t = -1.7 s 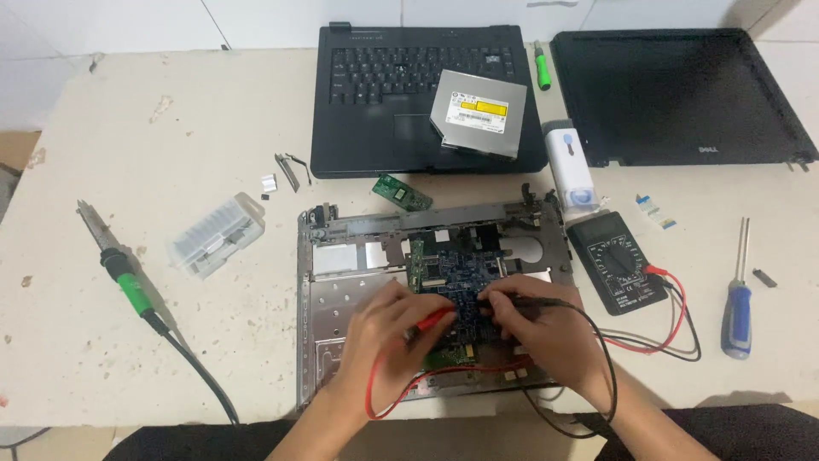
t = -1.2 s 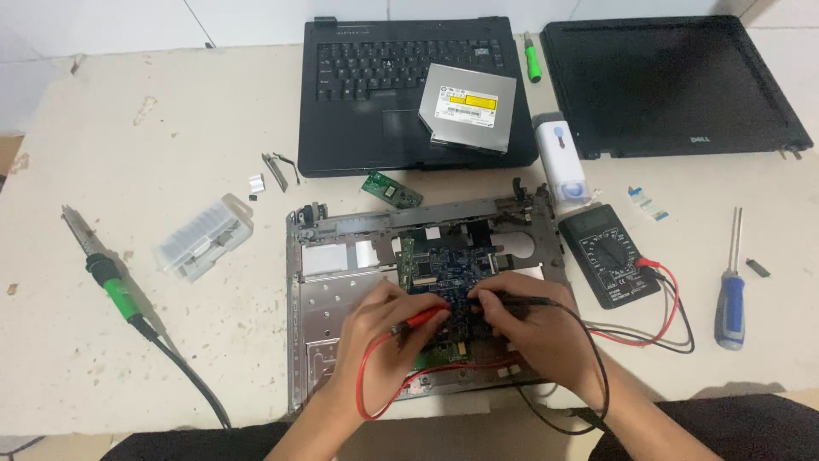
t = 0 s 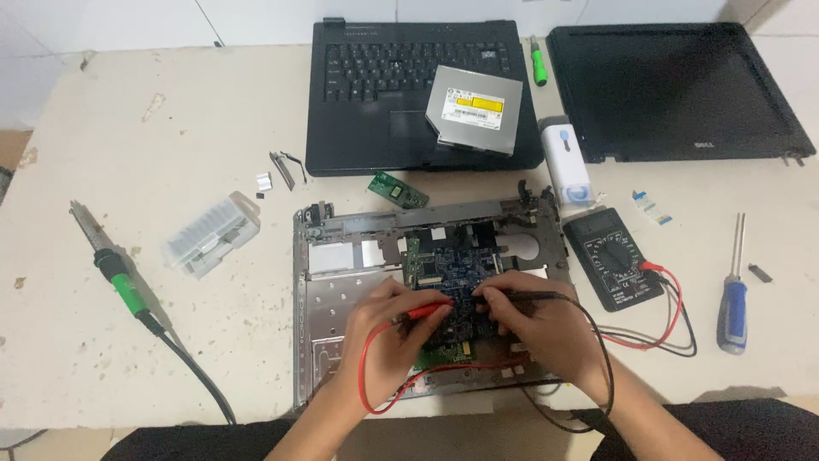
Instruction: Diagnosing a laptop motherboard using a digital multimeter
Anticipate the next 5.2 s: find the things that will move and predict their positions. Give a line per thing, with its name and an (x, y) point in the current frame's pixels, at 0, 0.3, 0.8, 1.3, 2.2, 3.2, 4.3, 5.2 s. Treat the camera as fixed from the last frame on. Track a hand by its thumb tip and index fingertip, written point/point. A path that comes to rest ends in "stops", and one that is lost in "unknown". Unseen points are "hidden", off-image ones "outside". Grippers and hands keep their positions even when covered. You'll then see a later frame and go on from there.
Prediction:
red multimeter probe: (424, 310) (402, 295) (416, 300) (412, 300) (410, 301) stops
black multimeter probe: (520, 295) (517, 294) (521, 292) (509, 296) (505, 300) (507, 299) (500, 305) (501, 299)
left hand: (444, 308)/(449, 303) (426, 288)/(433, 285) (437, 298)/(439, 287) (431, 297)/(436, 288) (428, 296)/(434, 288) (430, 298)/(433, 289) (423, 296)/(429, 290) (423, 297)/(429, 290)
right hand: (490, 293)/(478, 297) (489, 291)/(475, 295) (489, 286)/(476, 294) (475, 291)/(463, 285) (476, 291)/(462, 284) (474, 289)/(461, 286) (467, 300)/(454, 293) (472, 292)/(458, 289)

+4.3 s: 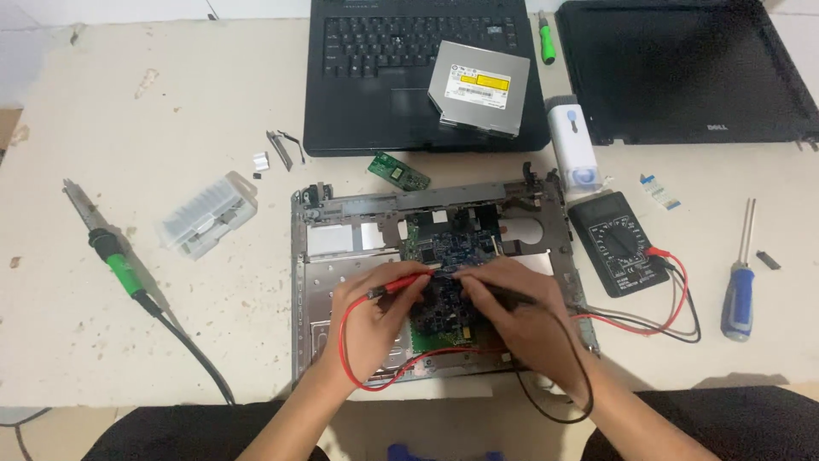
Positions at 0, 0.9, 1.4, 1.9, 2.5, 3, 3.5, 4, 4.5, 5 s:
black multimeter probe: (500, 289) (502, 283) (501, 281) (508, 285) (518, 276) (514, 268) (516, 271) (517, 270) stops
right hand: (467, 284)/(454, 277) (472, 275)/(458, 273) (469, 266)/(454, 259) (472, 270)/(463, 268) (486, 259)/(472, 258) (486, 254)/(472, 251) (480, 252)/(471, 246) (487, 256)/(472, 253) (484, 252)/(475, 253) (487, 250)/(478, 248)

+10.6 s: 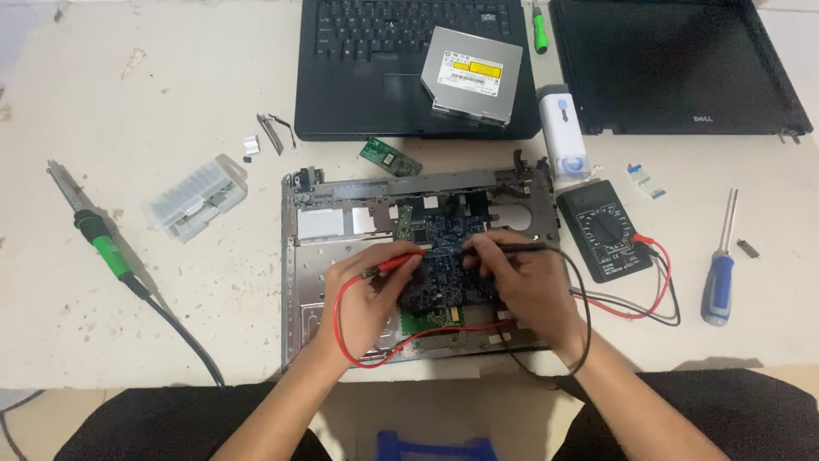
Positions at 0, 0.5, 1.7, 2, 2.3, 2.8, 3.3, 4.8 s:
red multimeter probe: (393, 264) (392, 264) (392, 263) (404, 279) (422, 277) (384, 249) (391, 255) (391, 256)
black multimeter probe: (511, 247) (508, 249) (511, 245) (530, 249) (525, 256) (483, 266) (521, 263) (467, 298)
left hand: (417, 260)/(420, 249) (417, 260)/(421, 249) (415, 260)/(420, 248) (434, 271)/(441, 251) (450, 270)/(451, 268) (417, 241)/(418, 244) (425, 253)/(421, 267) (421, 250)/(425, 259)
right hand: (478, 230)/(468, 235) (474, 234)/(467, 237) (476, 232)/(467, 238) (491, 247)/(475, 254) (488, 251)/(472, 265) (470, 282)/(460, 262) (483, 263)/(486, 243) (446, 286)/(446, 277)

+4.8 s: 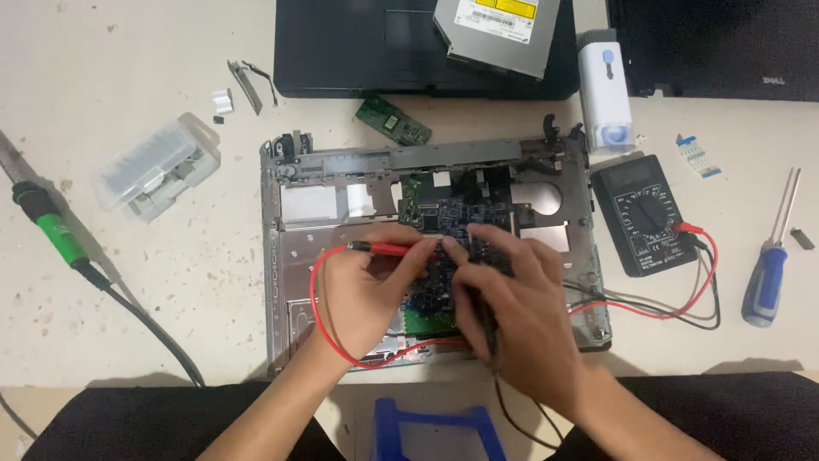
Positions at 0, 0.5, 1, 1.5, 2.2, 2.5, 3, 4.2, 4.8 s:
red multimeter probe: (390, 248) (389, 250) (391, 250) (391, 251) (393, 249) (391, 249) (392, 248) (373, 242) (367, 245)
black multimeter probe: (480, 303) (514, 303) (498, 293) (489, 290) (486, 271) (478, 272) (476, 274) (481, 282) (533, 282)
left hand: (427, 243)/(430, 252) (425, 245)/(424, 259) (428, 246)/(423, 260) (426, 244)/(425, 259) (427, 245)/(423, 267) (425, 245)/(423, 260) (424, 243)/(424, 255) (419, 240)/(420, 244) (413, 239)/(407, 248)
right hand: (455, 286)/(456, 278) (468, 281)/(469, 253) (468, 275)/(471, 255) (476, 254)/(470, 251) (502, 255)/(470, 252) (493, 256)/(456, 252) (489, 258)/(455, 255) (444, 254)/(444, 250) (471, 239)/(484, 234)

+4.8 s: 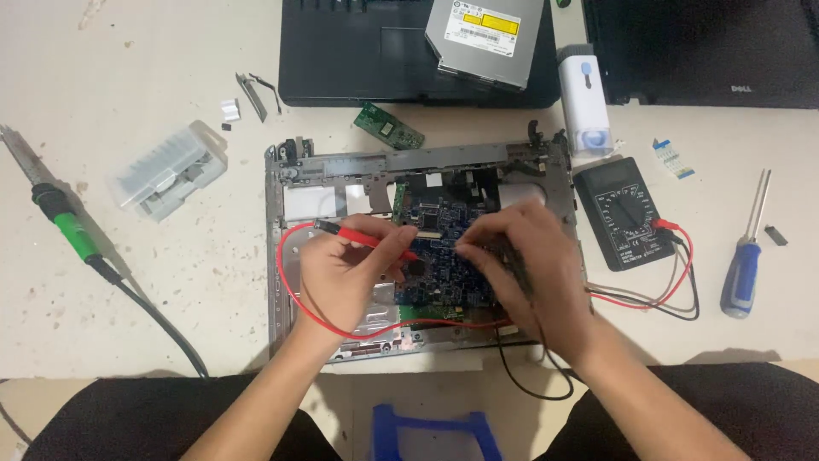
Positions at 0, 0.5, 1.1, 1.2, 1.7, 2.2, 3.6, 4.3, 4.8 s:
red multimeter probe: (365, 239) (399, 275) (409, 280) (415, 282) (418, 284) (375, 252) (374, 273) (431, 277) (422, 265)
black multimeter probe: (518, 271) (527, 284) (542, 318) (568, 321) (538, 295) (565, 277) (593, 262) (554, 293) (570, 275)
left hand: (407, 234)/(402, 242) (453, 288)/(437, 304) (456, 299)/(433, 317) (454, 298)/(443, 315) (451, 292)/(459, 293) (404, 259)/(416, 270) (415, 273)/(428, 274) (459, 286)/(463, 286) (456, 272)/(454, 280)
right hand: (461, 232)/(473, 227) (466, 275)/(477, 267) (479, 335)/(525, 327) (483, 313)/(533, 318) (476, 304)/(524, 297) (498, 294)/(542, 284) (579, 218)/(534, 257) (521, 260)/(482, 292) (545, 239)/(506, 271)

